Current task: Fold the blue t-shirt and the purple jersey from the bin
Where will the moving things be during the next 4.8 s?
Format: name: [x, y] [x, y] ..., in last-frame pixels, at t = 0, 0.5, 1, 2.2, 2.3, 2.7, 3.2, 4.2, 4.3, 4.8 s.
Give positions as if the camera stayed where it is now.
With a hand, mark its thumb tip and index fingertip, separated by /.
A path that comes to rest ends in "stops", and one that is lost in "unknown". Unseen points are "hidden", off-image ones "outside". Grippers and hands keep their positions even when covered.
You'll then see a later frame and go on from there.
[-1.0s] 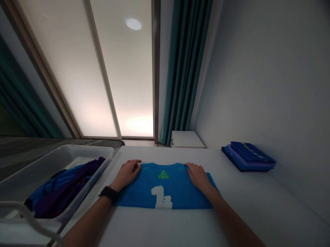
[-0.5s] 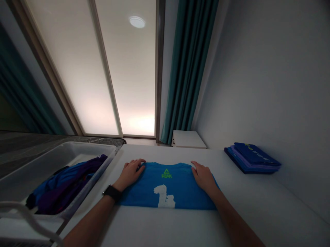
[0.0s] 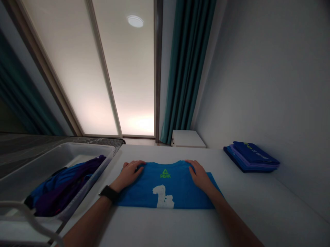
left hand: [142, 166]/[146, 165] [140, 168]/[143, 162] [133, 180]/[132, 182] [142, 167]/[141, 170] [141, 167]/[141, 170] [140, 166]/[142, 170] [146, 171]/[149, 165] [139, 173]/[141, 164] [136, 170]/[138, 163] [138, 170]/[138, 164]
right hand: [190, 167]/[185, 161] [193, 168]/[188, 164] [200, 189]/[200, 189] [190, 170]/[189, 172] [191, 170]/[190, 171] [197, 173]/[193, 174] [189, 173]/[186, 166] [195, 173]/[194, 166] [202, 171]/[198, 166] [196, 174]/[194, 165]

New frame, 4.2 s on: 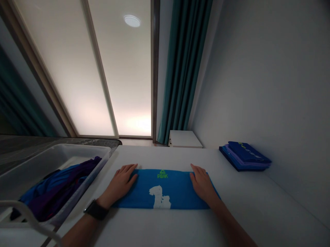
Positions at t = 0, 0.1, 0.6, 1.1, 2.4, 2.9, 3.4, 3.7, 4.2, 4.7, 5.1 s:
left hand: [136, 174]/[138, 165] [133, 171]/[135, 164] [135, 171]/[135, 165] [135, 170]/[137, 166] [140, 168]/[139, 174] [138, 168]/[136, 170] [140, 168]/[138, 172] [138, 168]/[137, 174] [141, 169]/[138, 172] [141, 172]/[137, 174] [140, 169]/[139, 170]
right hand: [192, 173]/[191, 165] [198, 170]/[194, 166] [192, 174]/[191, 165] [192, 172]/[189, 165] [192, 171]/[189, 171] [193, 172]/[191, 170] [190, 171]/[188, 173] [192, 173]/[190, 173] [191, 171]/[189, 169] [190, 174]/[192, 175] [191, 173]/[189, 170]

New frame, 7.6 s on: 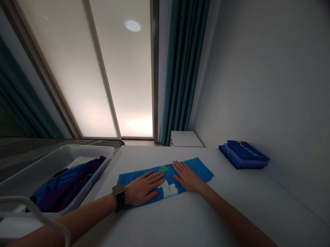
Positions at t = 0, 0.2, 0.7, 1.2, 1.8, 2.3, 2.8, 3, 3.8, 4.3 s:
left hand: [159, 195]/[168, 180] [163, 195]/[168, 179] [163, 198]/[172, 182] [173, 201]/[182, 188] [178, 204]/[182, 187] [155, 178]/[161, 174] [154, 179]/[160, 174] [154, 179]/[160, 173] [158, 149]/[159, 151] [160, 150]/[159, 153]
right hand: [173, 175]/[171, 163] [173, 172]/[171, 162] [177, 170]/[178, 161] [169, 162]/[171, 156] [163, 164]/[161, 156] [160, 171]/[162, 161] [157, 192]/[160, 175] [157, 192]/[160, 175] [157, 197]/[157, 180] [160, 201]/[157, 183]

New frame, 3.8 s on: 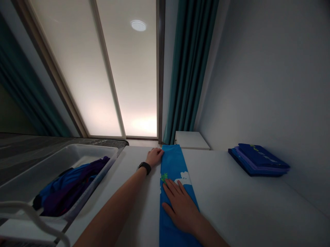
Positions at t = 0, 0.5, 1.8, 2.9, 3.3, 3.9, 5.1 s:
left hand: [162, 151]/[164, 153] [164, 152]/[163, 154] [164, 182]/[167, 169] [165, 227]/[163, 225] [162, 223]/[163, 225] [160, 224]/[161, 227] [165, 214]/[168, 195]
right hand: [162, 204]/[161, 185] [164, 210]/[161, 189] [167, 210]/[162, 208] [172, 193]/[169, 196] [172, 194]/[169, 196] [172, 194]/[168, 196] [163, 214]/[164, 189]

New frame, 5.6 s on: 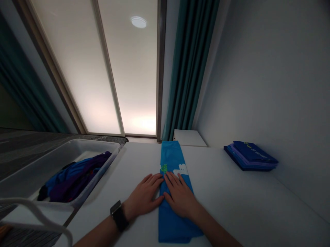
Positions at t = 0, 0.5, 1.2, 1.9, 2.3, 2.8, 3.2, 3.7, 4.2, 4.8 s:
blue t-shirt with white print: [174, 176] [174, 176] [173, 172] [173, 173] [174, 173] [174, 174] [174, 174] [174, 174] [175, 179] [176, 185]
left hand: [162, 197]/[167, 180] [158, 200]/[168, 182] [158, 192]/[165, 178] [151, 208]/[165, 195] [160, 224]/[170, 207] [163, 222]/[162, 222] [165, 225]/[169, 212] [165, 214]/[181, 199] [173, 210]/[185, 206] [161, 205]/[175, 198]
right hand: [163, 192]/[163, 176] [161, 205]/[164, 182] [160, 194]/[163, 175] [161, 205]/[162, 183] [183, 212]/[177, 210] [186, 228]/[183, 223] [184, 217]/[182, 221] [189, 211]/[184, 210] [183, 215]/[180, 202] [184, 226]/[187, 230]

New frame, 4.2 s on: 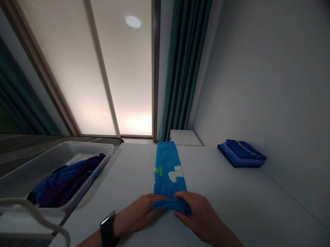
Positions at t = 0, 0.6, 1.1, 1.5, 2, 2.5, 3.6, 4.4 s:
blue t-shirt with white print: [170, 178] [171, 184] [170, 178] [170, 171] [170, 170] [169, 170] [170, 171] [170, 176]
left hand: [167, 209]/[179, 204] [156, 205]/[169, 197] [153, 192]/[164, 181] [154, 197]/[162, 186] [150, 200]/[160, 190] [154, 189]/[156, 185] [153, 193]/[159, 188] [154, 185]/[159, 180]
right hand: [177, 213]/[174, 201] [178, 224]/[181, 228] [176, 187]/[183, 192] [170, 162]/[174, 165] [169, 164]/[171, 167] [169, 161]/[169, 162] [168, 160]/[170, 163] [169, 166]/[170, 168]

